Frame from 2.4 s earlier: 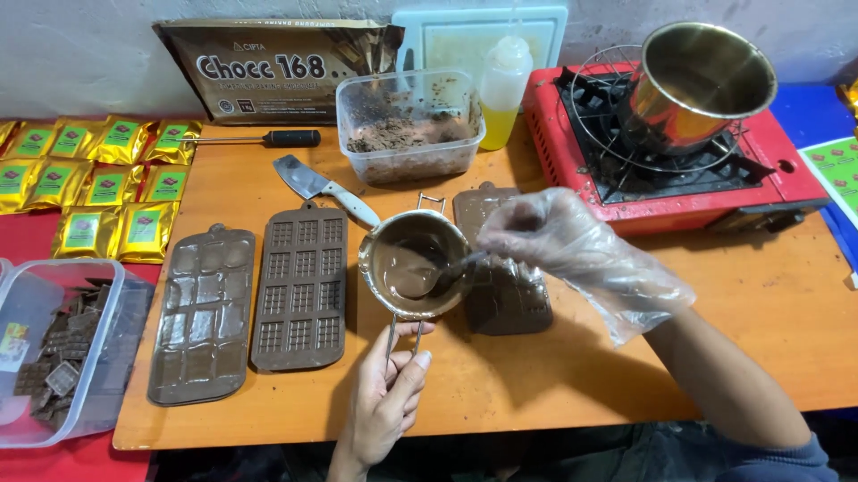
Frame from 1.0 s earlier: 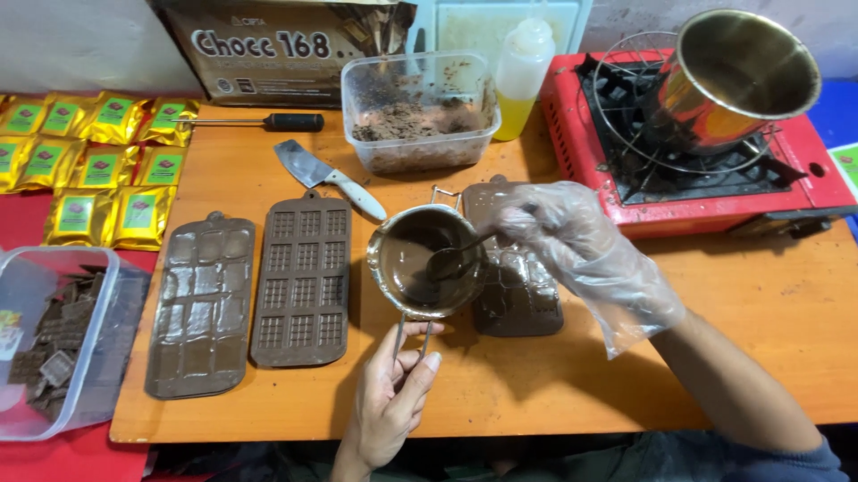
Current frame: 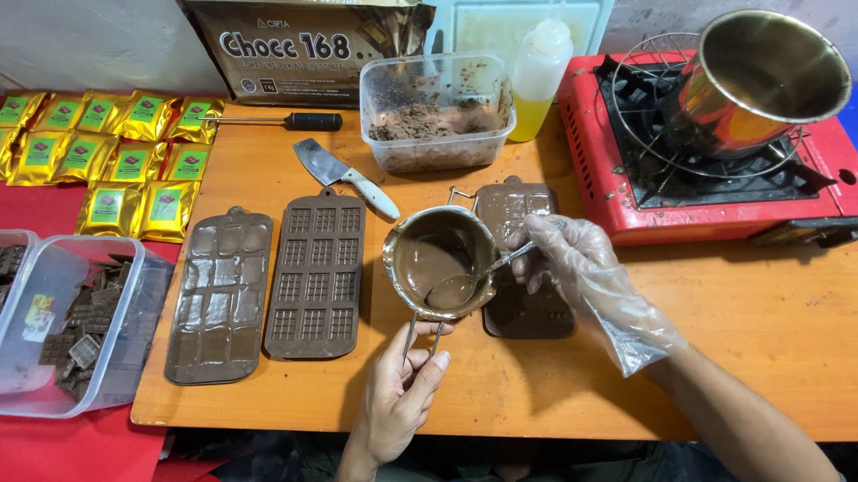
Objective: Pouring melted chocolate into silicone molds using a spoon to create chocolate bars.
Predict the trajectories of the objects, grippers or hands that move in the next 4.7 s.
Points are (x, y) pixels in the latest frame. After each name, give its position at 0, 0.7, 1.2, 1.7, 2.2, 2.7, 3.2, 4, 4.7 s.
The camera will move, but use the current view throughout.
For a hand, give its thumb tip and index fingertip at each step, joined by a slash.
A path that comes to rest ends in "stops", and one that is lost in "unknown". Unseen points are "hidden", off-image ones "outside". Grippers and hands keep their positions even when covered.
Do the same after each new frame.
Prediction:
metal spoon: (488, 270) (504, 265) (519, 263) (623, 290) stops
left hand: (445, 357)/(453, 334) (444, 356)/(452, 333) (443, 356)/(442, 316) (443, 356)/(453, 333) stops
right hand: (529, 218)/(512, 245) (543, 208)/(528, 237) (566, 200)/(557, 229) (695, 252)/(674, 268) (692, 260)/(663, 277) stops

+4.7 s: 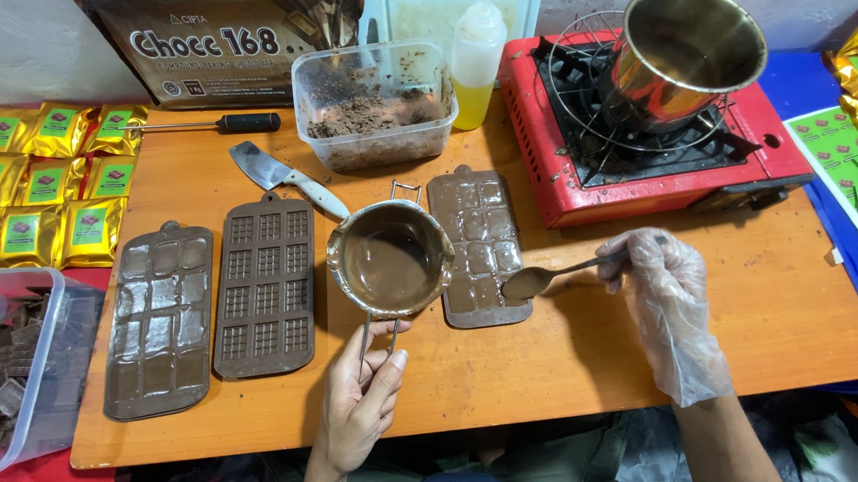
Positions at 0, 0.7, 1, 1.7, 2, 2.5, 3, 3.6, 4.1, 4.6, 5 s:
metal spoon: (571, 269) (569, 267) (572, 264) (574, 265) (574, 265) (573, 260) (569, 261) (586, 249) (483, 237) (398, 299) (411, 308)
right hand: (635, 237)/(610, 256) (637, 237)/(612, 255) (638, 235)/(609, 251) (640, 234)/(612, 253) (641, 234)/(614, 252) (641, 232)/(615, 247) (634, 237)/(605, 248) (659, 220)/(626, 237) (571, 202)/(538, 216) (421, 349)/(404, 329) (491, 337)/(502, 308)

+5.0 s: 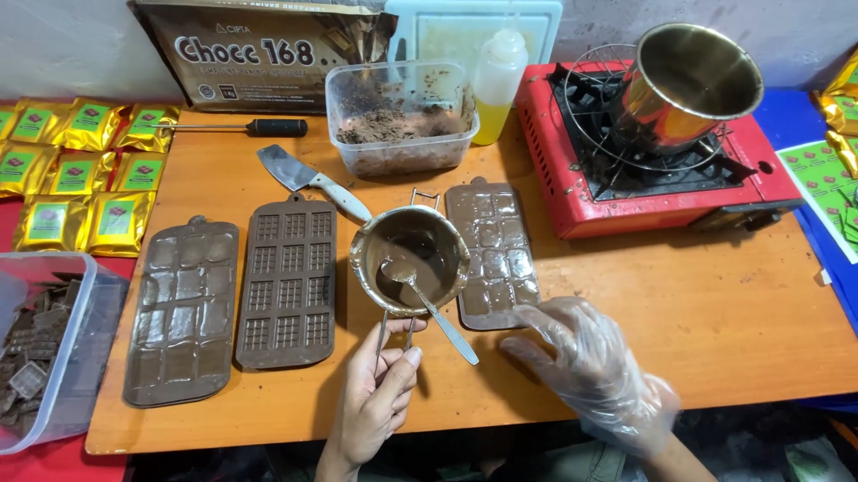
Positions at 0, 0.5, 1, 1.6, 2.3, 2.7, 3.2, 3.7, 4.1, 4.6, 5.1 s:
metal spoon: (429, 307) (429, 307) (429, 307) (429, 307) (429, 307) (429, 307) (429, 307) (429, 307) (429, 307) (416, 288) (462, 245)
brown silicone chocolate mold: (492, 256) (492, 250) (490, 256) (490, 253) (489, 258) (490, 264) (487, 256) (490, 269) (492, 276) stops
right hand: (507, 337)/(518, 309) (528, 316)/(510, 306) (527, 327)/(505, 316) (524, 316)/(505, 310) (527, 326)/(514, 314) (516, 333)/(503, 328) (516, 322)/(512, 312) (513, 340)/(505, 335) (506, 351)/(514, 339) (445, 328)/(428, 315) (502, 233)/(486, 231)

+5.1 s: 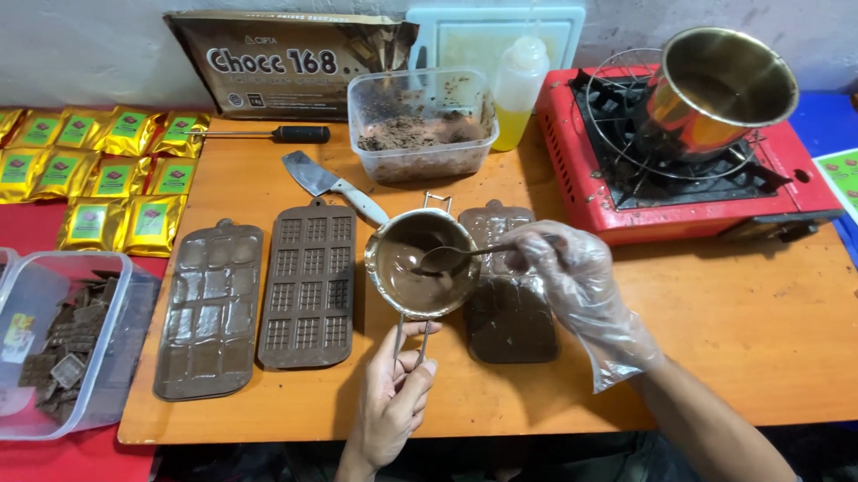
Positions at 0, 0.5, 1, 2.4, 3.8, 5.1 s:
metal spoon: (480, 252) (480, 258) (482, 256) (485, 256) (472, 275) (504, 245)
right hand: (520, 242)/(504, 239) (523, 237)/(507, 238) (526, 240)/(507, 238) (526, 241)/(507, 238) (519, 240)/(503, 249) (572, 216)/(549, 224)

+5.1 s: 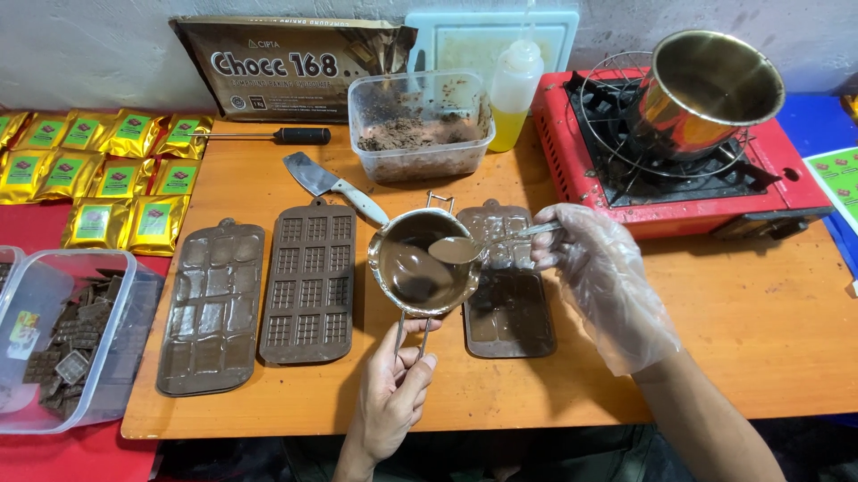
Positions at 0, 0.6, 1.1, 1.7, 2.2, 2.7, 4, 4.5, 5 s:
metal spoon: (499, 241) (563, 221) (568, 223) (561, 224) (560, 223) (567, 221) (467, 260) (470, 263) (530, 231)
right hand: (565, 211)/(542, 220) (633, 200)/(610, 212) (613, 208)/(599, 213) (603, 211)/(586, 214) (603, 212)/(587, 213) (616, 204)/(603, 211) (509, 298)/(498, 278) (510, 306)/(496, 281) (594, 222)/(577, 224)

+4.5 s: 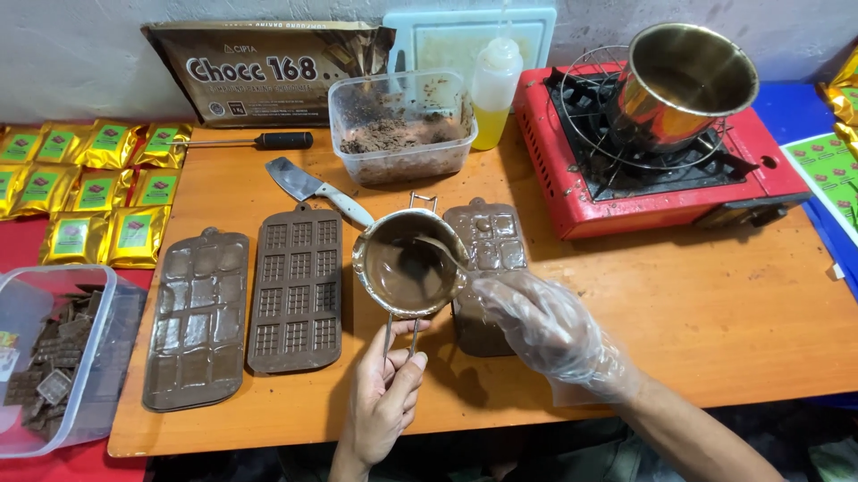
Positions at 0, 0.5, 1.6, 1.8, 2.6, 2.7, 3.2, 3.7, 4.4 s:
metal spoon: (457, 264) (515, 228) (547, 228) (547, 232) (545, 226) (543, 228) (544, 231) (538, 234) (546, 222)
right hand: (498, 305)/(483, 280) (579, 218)/(561, 220) (591, 216)/(577, 219) (594, 216)/(583, 221) (591, 212)/(578, 216) (588, 212)/(575, 219) (594, 211)/(578, 216) (584, 215)/(568, 221) (586, 217)/(574, 214)

